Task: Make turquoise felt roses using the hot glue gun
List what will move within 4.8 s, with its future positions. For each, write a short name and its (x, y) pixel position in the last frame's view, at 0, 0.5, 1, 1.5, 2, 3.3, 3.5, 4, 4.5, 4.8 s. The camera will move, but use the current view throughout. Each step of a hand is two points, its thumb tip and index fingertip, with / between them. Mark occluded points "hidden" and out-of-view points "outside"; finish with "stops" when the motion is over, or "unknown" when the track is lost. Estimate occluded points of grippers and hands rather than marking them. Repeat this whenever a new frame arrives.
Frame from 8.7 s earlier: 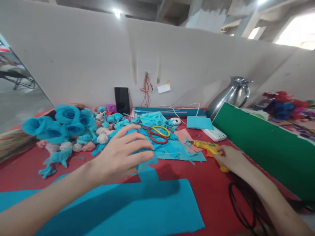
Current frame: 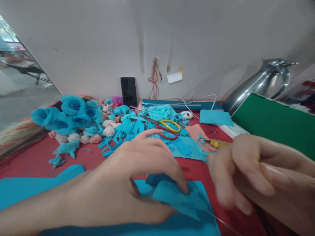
turquoise felt rose on a wire stem: (175, 196) (171, 190) (170, 188) (168, 187) (168, 189) (164, 189) (164, 187) (165, 186) stops
left hand: (174, 205)/(182, 199) (176, 200)/(183, 192) (183, 192)/(192, 182) (169, 192)/(180, 190) (167, 196)/(179, 191) (166, 196)/(169, 185) (166, 196)/(169, 187) (166, 192)/(170, 187) (165, 192)/(171, 188) (166, 195)/(169, 190)

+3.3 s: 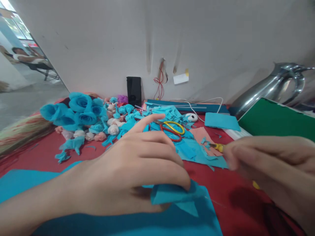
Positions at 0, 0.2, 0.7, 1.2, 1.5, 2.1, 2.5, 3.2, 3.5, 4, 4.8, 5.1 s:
turquoise felt rose on a wire stem: (177, 195) (177, 193) (177, 192) (178, 191) (179, 191) (179, 190) (178, 190) (179, 189) (179, 190) (178, 184) (179, 175) (180, 178)
left hand: (181, 204)/(182, 191) (178, 203)/(182, 194) (179, 199)/(183, 193) (178, 198)/(184, 195) (179, 202)/(182, 197) (179, 197)/(187, 196) (181, 198)/(186, 194) (180, 196)/(186, 192) (177, 198)/(186, 193) (177, 190)/(187, 192) (183, 178)/(187, 177) (188, 188)/(187, 179)
right hand: (232, 140)/(242, 168) (236, 115)/(257, 140) (211, 131)/(213, 125) (211, 129)/(212, 128) (214, 133)/(223, 133) (215, 128)/(214, 121) (222, 131)/(221, 116) (219, 137)/(213, 119) (220, 138)/(216, 116) (234, 117)/(227, 112) (195, 162)/(189, 176) (193, 181)/(188, 189)

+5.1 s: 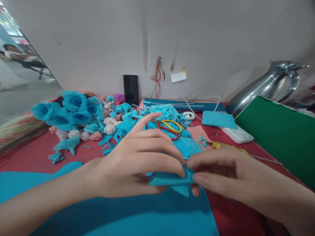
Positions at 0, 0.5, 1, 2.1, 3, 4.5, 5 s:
turquoise felt rose on a wire stem: (173, 178) (171, 177) (167, 170) (177, 137) (174, 140) (175, 138) (177, 137)
left hand: (180, 189)/(180, 180) (181, 190)/(180, 178) (178, 182)/(178, 176) (178, 163)/(162, 131) (176, 160)/(179, 162) (166, 149)/(159, 167) (162, 149)/(158, 169)
right hand: (186, 181)/(181, 189) (186, 178)/(178, 180) (181, 176)/(177, 178) (184, 160)/(186, 168) (179, 167)/(181, 174) unknown

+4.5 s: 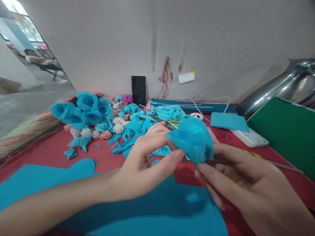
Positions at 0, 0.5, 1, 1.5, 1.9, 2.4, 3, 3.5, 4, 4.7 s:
turquoise felt rose on a wire stem: (193, 140) (195, 139) (196, 137) (198, 135) (188, 144) (182, 148) (177, 148) (175, 153) (195, 161) (181, 149)
left hand: (185, 151)/(178, 168) (181, 150)/(177, 169) (181, 145)/(183, 158) (187, 153)/(187, 158) (196, 164)/(202, 158) (196, 167)/(195, 158) (199, 167)/(189, 149) (192, 167)/(189, 151) (191, 176)/(187, 157) (205, 178)/(199, 156)

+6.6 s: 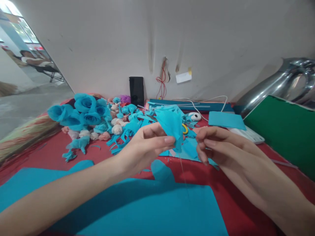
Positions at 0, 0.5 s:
turquoise felt rose on a wire stem: (171, 125) (165, 120)
left hand: (177, 138)/(163, 144) (170, 129)/(158, 135)
right hand: (203, 140)/(199, 141) (195, 142)/(191, 140)

